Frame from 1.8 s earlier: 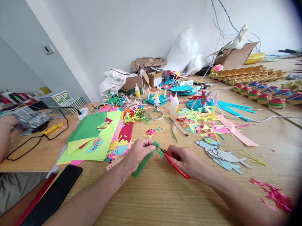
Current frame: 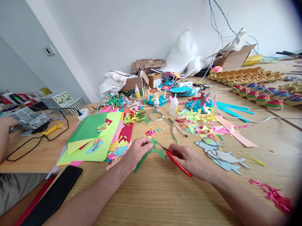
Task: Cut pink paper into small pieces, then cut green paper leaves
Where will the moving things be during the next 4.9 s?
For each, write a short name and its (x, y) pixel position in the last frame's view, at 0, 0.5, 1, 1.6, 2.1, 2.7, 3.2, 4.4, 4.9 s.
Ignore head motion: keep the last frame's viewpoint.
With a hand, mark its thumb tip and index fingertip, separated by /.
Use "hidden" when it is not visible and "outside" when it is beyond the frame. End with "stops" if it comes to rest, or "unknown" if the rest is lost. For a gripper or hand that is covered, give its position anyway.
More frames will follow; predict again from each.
red-handled scissors: (173, 159) (172, 161) (171, 160) (172, 151) (175, 154) (171, 161) (171, 162) (172, 153) (172, 162)
green paper strip: (144, 158) (146, 160) (146, 160) (149, 166) (147, 158) (146, 157) (145, 159) (150, 161) (145, 154)
left hand: (156, 144)/(155, 148) (158, 147)/(158, 151) (157, 148)/(156, 152) (164, 157)/(160, 158) (159, 148)/(156, 151) (159, 146)/(156, 149) (158, 147)/(154, 150) (162, 153)/(159, 156) (155, 145)/(153, 148)
right hand: (167, 153)/(172, 160) (166, 155)/(170, 162) (164, 155)/(171, 162) (162, 158)/(168, 152) (166, 152)/(172, 156) (164, 155)/(170, 162) (163, 156)/(170, 163) (164, 154)/(170, 154) (165, 155)/(170, 162)

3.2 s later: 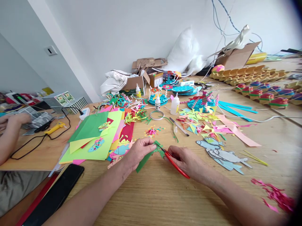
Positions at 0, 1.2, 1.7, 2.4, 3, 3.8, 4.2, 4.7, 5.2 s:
red-handled scissors: (172, 161) (174, 152) (173, 161) (172, 160) (174, 149) (173, 157) (172, 160) (171, 160) (173, 151)
left hand: (159, 146)/(155, 149) (164, 152)/(160, 155) (156, 144)/(154, 147) (159, 147)/(155, 150) (164, 153)/(161, 154) (156, 142)/(153, 145) (159, 145)/(156, 149) (159, 147)/(156, 151) (162, 151)/(159, 154)
right hand: (164, 156)/(171, 163) (165, 153)/(171, 153) (166, 154)/(171, 161) (165, 155)/(171, 162) (164, 155)/(170, 152) (166, 152)/(173, 159) (165, 154)/(170, 160) (165, 155)/(171, 162) (164, 155)/(170, 154)

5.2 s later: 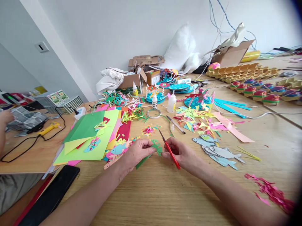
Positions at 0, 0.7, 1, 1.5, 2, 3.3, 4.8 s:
red-handled scissors: (169, 149) (170, 152) (168, 157) (167, 158) (167, 158) (167, 159) (170, 147)
green paper strip: (146, 158) (145, 153) (142, 151) (145, 154) (144, 154) (143, 151) (157, 151)
left hand: (159, 150)/(155, 152) (156, 145)/(153, 148) (153, 142)/(151, 144) (156, 145)/(152, 148) (155, 146)/(153, 148) (154, 143)/(152, 146) (161, 155)/(157, 157)
right hand: (160, 153)/(167, 152) (162, 150)/(169, 153) (161, 152)/(167, 158) (161, 153)/(167, 158) (161, 153)/(167, 160) (161, 152)/(166, 157) (161, 153)/(166, 147)

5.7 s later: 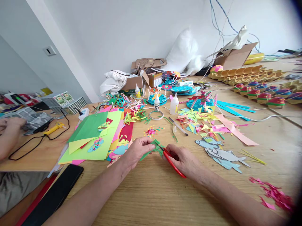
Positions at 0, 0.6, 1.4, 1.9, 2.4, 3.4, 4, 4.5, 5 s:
red-handled scissors: (170, 160) (168, 159) (172, 149) (170, 160) (170, 160) (172, 149) (170, 158) stops
green paper strip: (150, 152) (147, 153) (160, 149) (152, 143) (153, 144) (161, 151) (150, 139) (154, 143) (154, 143)
left hand: (158, 146)/(156, 148) (156, 147)/(154, 149) (162, 153)/(159, 155) (155, 144)/(153, 147) (158, 146)/(156, 149) (164, 156)/(160, 157) (154, 142)/(152, 145) (158, 146)/(156, 149) (158, 146)/(156, 149)
right hand: (163, 154)/(168, 160) (163, 154)/(169, 161) (164, 153)/(169, 150) (163, 154)/(169, 160) (164, 154)/(169, 160) (162, 155)/(168, 150) (164, 152)/(169, 159) stops

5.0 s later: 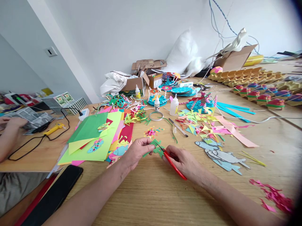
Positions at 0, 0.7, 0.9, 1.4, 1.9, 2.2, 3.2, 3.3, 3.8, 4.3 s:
red-handled scissors: (170, 161) (169, 160) (170, 160) (172, 150) (170, 160) (170, 161) (172, 150) (172, 150) (171, 155) (169, 161)
green paper strip: (153, 144) (154, 145) (154, 145) (161, 151) (150, 139) (154, 144) (160, 149) (161, 151) (153, 142) (154, 142)
left hand: (158, 147)/(156, 150) (158, 148)/(156, 151) (158, 148)/(156, 150) (164, 158)/(159, 159) (153, 142)/(152, 143) (157, 146)/(156, 148) (161, 153)/(159, 153) (163, 156)/(160, 156) (155, 145)/(155, 148) (156, 145)/(155, 147)
right hand: (163, 156)/(168, 161) (163, 155)/(169, 163) (163, 156)/(170, 163) (161, 156)/(168, 151) (164, 153)/(169, 160) (163, 154)/(168, 161) (163, 155)/(169, 152) (162, 156)/(168, 152) (164, 152)/(170, 156) (164, 154)/(168, 161)

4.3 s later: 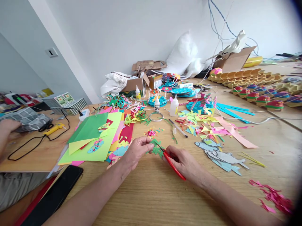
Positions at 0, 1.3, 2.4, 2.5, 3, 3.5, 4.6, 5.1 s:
red-handled scissors: (169, 161) (171, 151) (169, 162) (169, 161) (168, 160) (172, 150) (169, 162) (168, 161)
green paper strip: (154, 143) (161, 152) (155, 144) (155, 144) (154, 144) (159, 150) (153, 142) (155, 143)
left hand: (156, 146)/(155, 148) (164, 157)/(160, 157) (157, 147)/(157, 149) (157, 147)/(157, 150) (157, 148)/(155, 150) (162, 154)/(159, 154) (156, 145)/(155, 148) (157, 147)/(155, 149)
right hand: (164, 155)/(168, 161) (161, 159)/(167, 153) (163, 155)/(167, 161) (162, 155)/(168, 162) (163, 156)/(168, 162) (162, 157)/(168, 153) (163, 155)/(167, 162) (163, 155)/(168, 163)

